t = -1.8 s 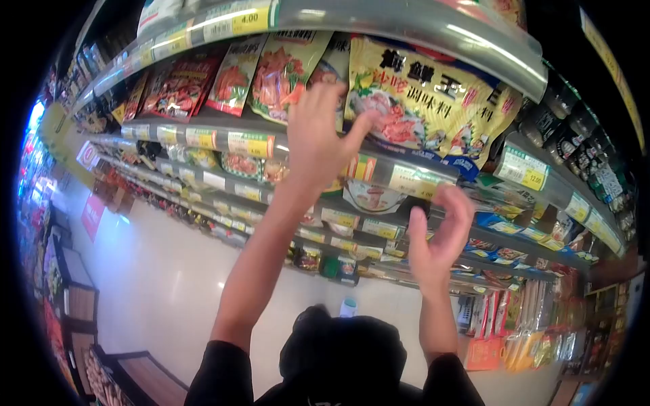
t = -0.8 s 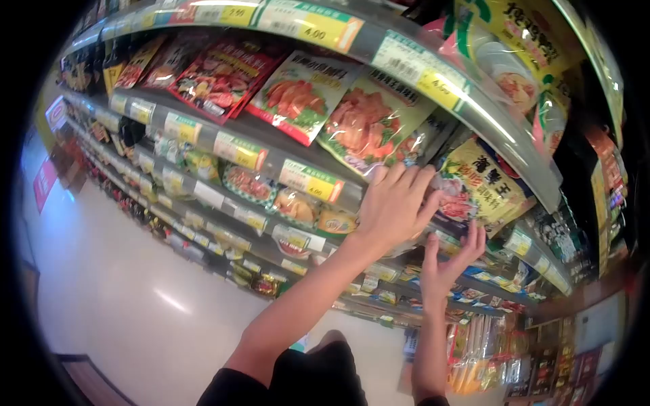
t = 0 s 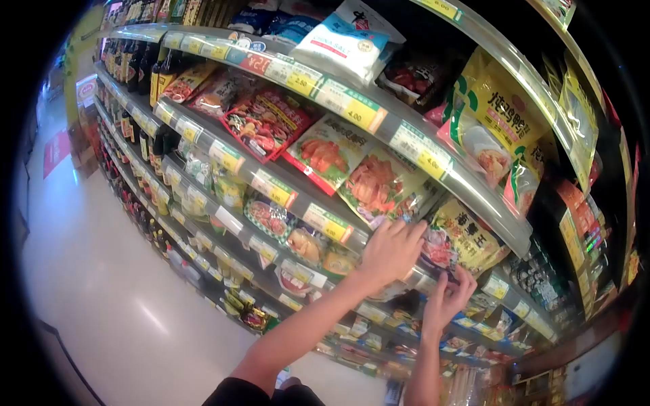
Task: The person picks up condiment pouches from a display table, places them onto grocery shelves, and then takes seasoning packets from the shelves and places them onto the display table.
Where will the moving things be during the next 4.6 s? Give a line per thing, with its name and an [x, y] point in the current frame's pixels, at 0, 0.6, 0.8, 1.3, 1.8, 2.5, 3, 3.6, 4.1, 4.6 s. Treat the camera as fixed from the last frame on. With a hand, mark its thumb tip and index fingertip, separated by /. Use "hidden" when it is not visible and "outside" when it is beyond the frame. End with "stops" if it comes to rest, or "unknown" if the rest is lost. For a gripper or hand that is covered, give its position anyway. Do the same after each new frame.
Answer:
yellow and blue seasoning packet: [457, 244] [434, 271] [358, 340] [323, 387] outside outside outside hidden hidden hidden
left hand: [422, 241]/[421, 222] [398, 287]/[397, 265] [325, 356]/[325, 337] [300, 402]/[302, 396] outside outside outside unknown
right hand: [446, 276]/[456, 268] [440, 298]/[445, 282] [358, 357]/[357, 347] outside/[310, 397] outside outside outside unknown

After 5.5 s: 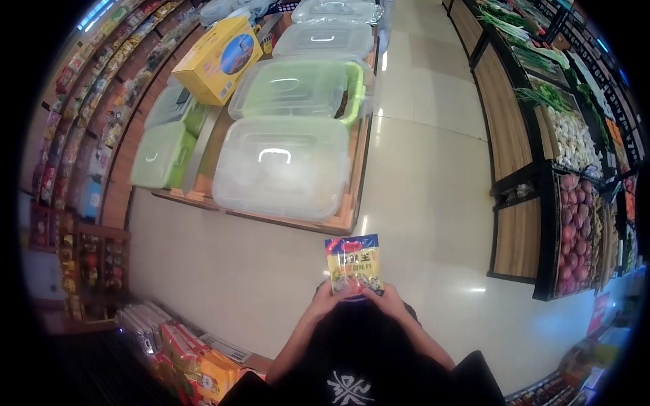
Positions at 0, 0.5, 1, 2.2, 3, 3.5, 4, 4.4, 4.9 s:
yellow and blue seasoning packet: [353, 267] [302, 165] [308, 159] [321, 236] hidden hidden hidden hidden hidden
left hand: [350, 288]/[351, 277] [299, 187]/[289, 171] [323, 194]/[311, 170] [350, 365]/[359, 356] outside outside outside outside outside
right hand: [365, 293]/[365, 289] [312, 196]/[337, 179] [354, 277]/[367, 268] [367, 394]/[374, 392] outside outside outside outside outside

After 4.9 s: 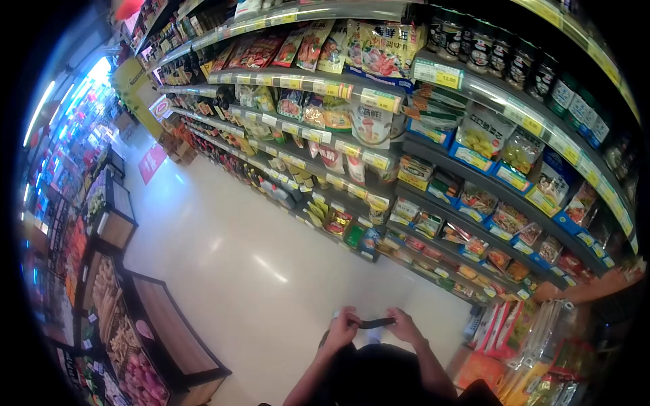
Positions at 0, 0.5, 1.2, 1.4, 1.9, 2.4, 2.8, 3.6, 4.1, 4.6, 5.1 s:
yellow and blue seasoning packet: [389, 54] [389, 54] [376, 43] [329, 54] [342, 207] [362, 239] [383, 270] [374, 347] outside outside outside
left hand: [353, 326]/[354, 311] [356, 116]/[345, 96] [358, 60]/[357, 50] [323, 67]/[328, 64] [334, 223]/[339, 224] [365, 253]/[372, 255] [398, 288]/[391, 283] [386, 364]/[385, 355] outside outside outside
right hand: [385, 324]/[388, 310] [367, 151]/[374, 119] [347, 91]/[370, 62] [342, 117]/[365, 86] [345, 225]/[346, 225] [380, 253]/[378, 254] [400, 276]/[396, 279] [389, 343]/[385, 344] outside outside outside

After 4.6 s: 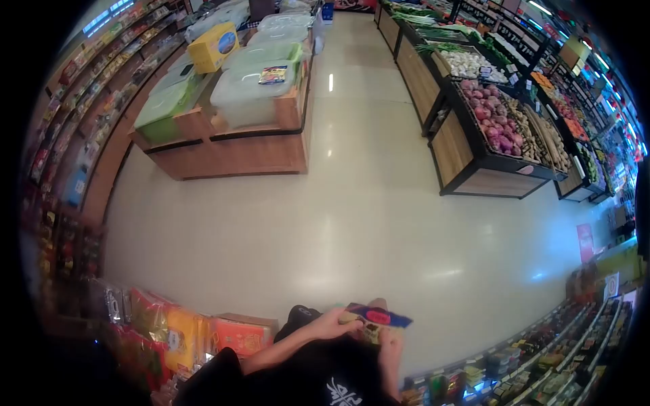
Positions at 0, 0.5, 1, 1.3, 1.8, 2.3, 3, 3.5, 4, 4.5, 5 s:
yellow and blue seasoning packet: [374, 324] [345, 256] [326, 176] [323, 155] [310, 111] [290, 95] [275, 74] [273, 78] [271, 78] [267, 82] [251, 74]
left hand: [360, 326]/[363, 320] [335, 252]/[335, 246] [322, 163]/[322, 158] [315, 140]/[317, 136] [297, 98]/[298, 99] [282, 90]/[279, 89] [268, 65]/[262, 60] [273, 68]/[265, 64] [274, 72]/[270, 67] [258, 81]/[254, 79] [254, 68]/[251, 62]
right hand: [379, 330]/[377, 332] [348, 251]/[349, 252] [329, 160]/[329, 158] [327, 141]/[328, 139] [309, 110]/[310, 111] [288, 92]/[289, 93] [283, 75]/[290, 71] [278, 75]/[279, 69] [276, 73]/[279, 67] [267, 78]/[270, 72] [263, 78]/[266, 69]

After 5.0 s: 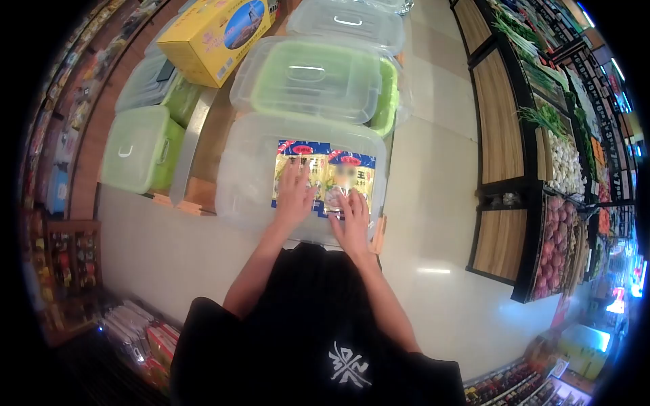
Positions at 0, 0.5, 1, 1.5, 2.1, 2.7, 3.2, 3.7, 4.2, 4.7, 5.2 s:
left hand: [314, 187]/[306, 162] [314, 192]/[307, 167] [314, 192]/[305, 166] [322, 187]/[311, 161] [322, 186]/[313, 161] [321, 186]/[311, 161] [330, 280]/[332, 267] [308, 330]/[319, 337] [338, 375]/[341, 375] outside outside
right hand: [333, 217]/[342, 195] [328, 195]/[341, 174] [327, 194]/[342, 173] [324, 197]/[340, 174] [325, 196]/[340, 173] [325, 196]/[344, 173] [358, 309]/[370, 302] [338, 376]/[343, 368] [328, 399]/[332, 394] outside outside

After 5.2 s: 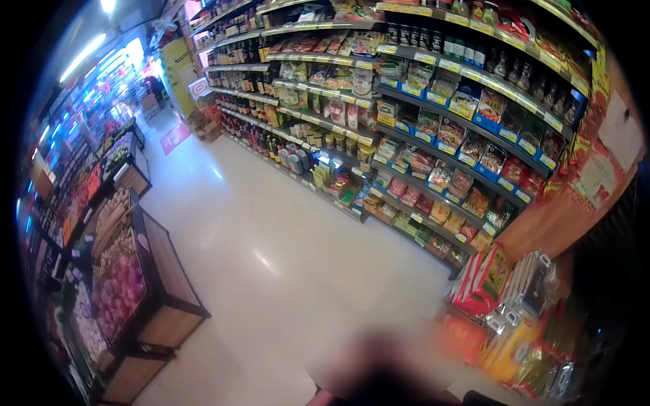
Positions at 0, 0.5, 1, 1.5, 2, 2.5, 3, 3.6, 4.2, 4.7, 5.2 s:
yellow and blue seasoning packet: [364, 44] [364, 44] [364, 44] [364, 44] [364, 44] [364, 44] [364, 44] [355, 41] [330, 131] [334, 127] [349, 127]
left hand: [370, 345]/[375, 331] [360, 312]/[363, 304] [367, 232]/[365, 225] [362, 209]/[360, 206] [342, 155]/[343, 152] [332, 86]/[334, 83] [357, 47]/[351, 42] [348, 40]/[349, 40] [321, 133]/[325, 138] [325, 128]/[329, 130] [342, 127]/[342, 131]
right hand: [382, 343]/[377, 344] [369, 309]/[370, 306] [379, 230]/[379, 227] [376, 206]/[377, 203] [358, 149]/[361, 143] [351, 68]/[359, 60] [356, 53]/[370, 47] [356, 35]/[357, 36] [331, 135]/[331, 137] [336, 134]/[337, 138] [349, 134]/[350, 136]

